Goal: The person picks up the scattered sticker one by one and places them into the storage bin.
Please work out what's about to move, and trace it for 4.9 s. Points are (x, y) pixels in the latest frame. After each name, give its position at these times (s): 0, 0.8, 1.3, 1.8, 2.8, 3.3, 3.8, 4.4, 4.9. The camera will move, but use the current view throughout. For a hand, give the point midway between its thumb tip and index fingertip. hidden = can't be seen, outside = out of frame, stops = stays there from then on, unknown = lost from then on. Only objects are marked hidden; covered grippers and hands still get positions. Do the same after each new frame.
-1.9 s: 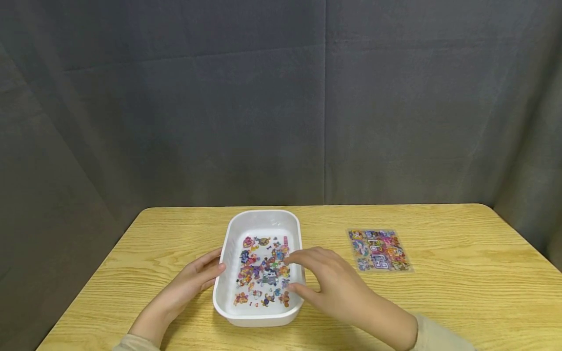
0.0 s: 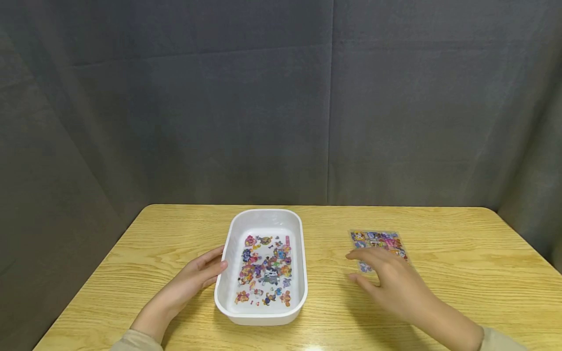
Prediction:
right hand: (345, 261) (360, 262) (367, 260) (375, 258) (383, 254) (389, 249) (391, 246) (388, 245) (384, 247)

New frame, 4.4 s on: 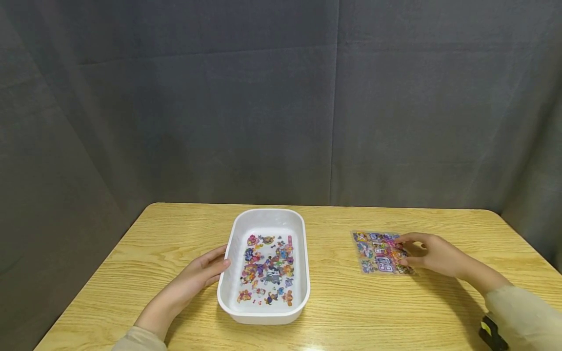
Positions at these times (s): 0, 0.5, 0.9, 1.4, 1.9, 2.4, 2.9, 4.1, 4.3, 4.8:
clear sticker sheet with purple squares: (384, 253) (383, 252) (383, 252) (383, 252) (383, 253) (383, 254) (382, 254) (379, 254) (376, 252) (366, 250)
right hand: (390, 246) (386, 248) (387, 249) (387, 248) (388, 249) (386, 248) (386, 247) (382, 250) (380, 247) (369, 247)

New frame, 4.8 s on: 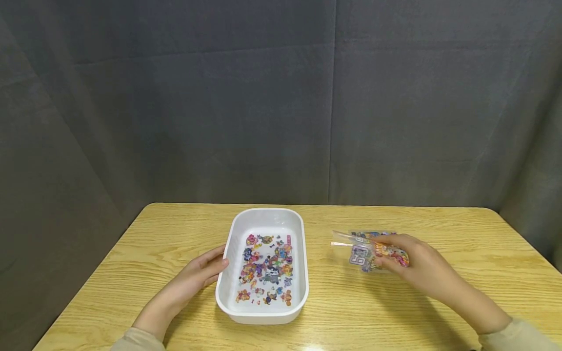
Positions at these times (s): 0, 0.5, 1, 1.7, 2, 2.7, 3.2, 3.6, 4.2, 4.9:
clear sticker sheet with purple squares: (364, 250) (350, 251) (335, 252) (316, 255) (307, 255) (287, 261) (277, 265) (275, 268) (271, 271) (266, 269)
right hand: (368, 246) (355, 248) (341, 248) (322, 249) (315, 250) (298, 255) (288, 258) (287, 261) (284, 264) (283, 265)

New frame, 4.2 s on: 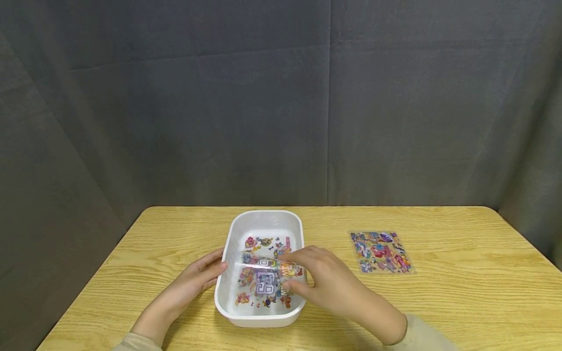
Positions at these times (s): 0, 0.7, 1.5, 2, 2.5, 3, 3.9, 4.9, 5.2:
right hand: (283, 266) (282, 267) (287, 264) (296, 260) (309, 256) (321, 255) (337, 256) (355, 258) (360, 257)

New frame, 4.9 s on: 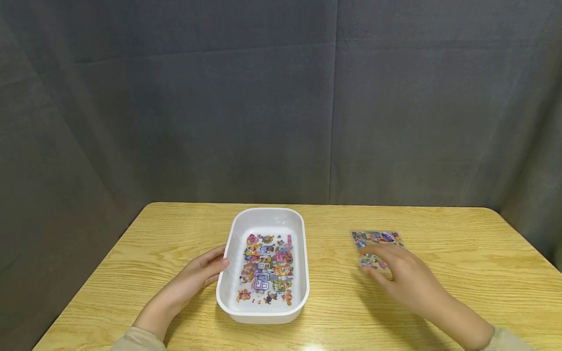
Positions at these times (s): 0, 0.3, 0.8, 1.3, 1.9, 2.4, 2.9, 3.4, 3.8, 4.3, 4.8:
right hand: (357, 257) (362, 256) (368, 255) (375, 253) (383, 249) (388, 247) (389, 245) (389, 244) (387, 246) stops

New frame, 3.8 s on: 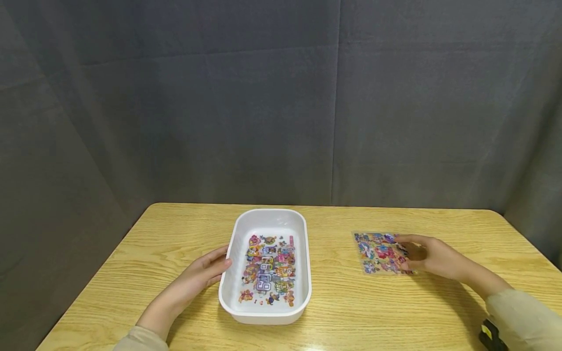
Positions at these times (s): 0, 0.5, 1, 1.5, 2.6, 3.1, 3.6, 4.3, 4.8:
clear sticker sheet with pink and blue cartoons: (385, 253) (385, 253) (385, 253) (385, 251) (385, 250) (385, 249) (381, 247) (365, 243) (350, 238)
right hand: (390, 247) (389, 251) (389, 251) (391, 253) (393, 245) (392, 241) (387, 242) (371, 241) (354, 237)

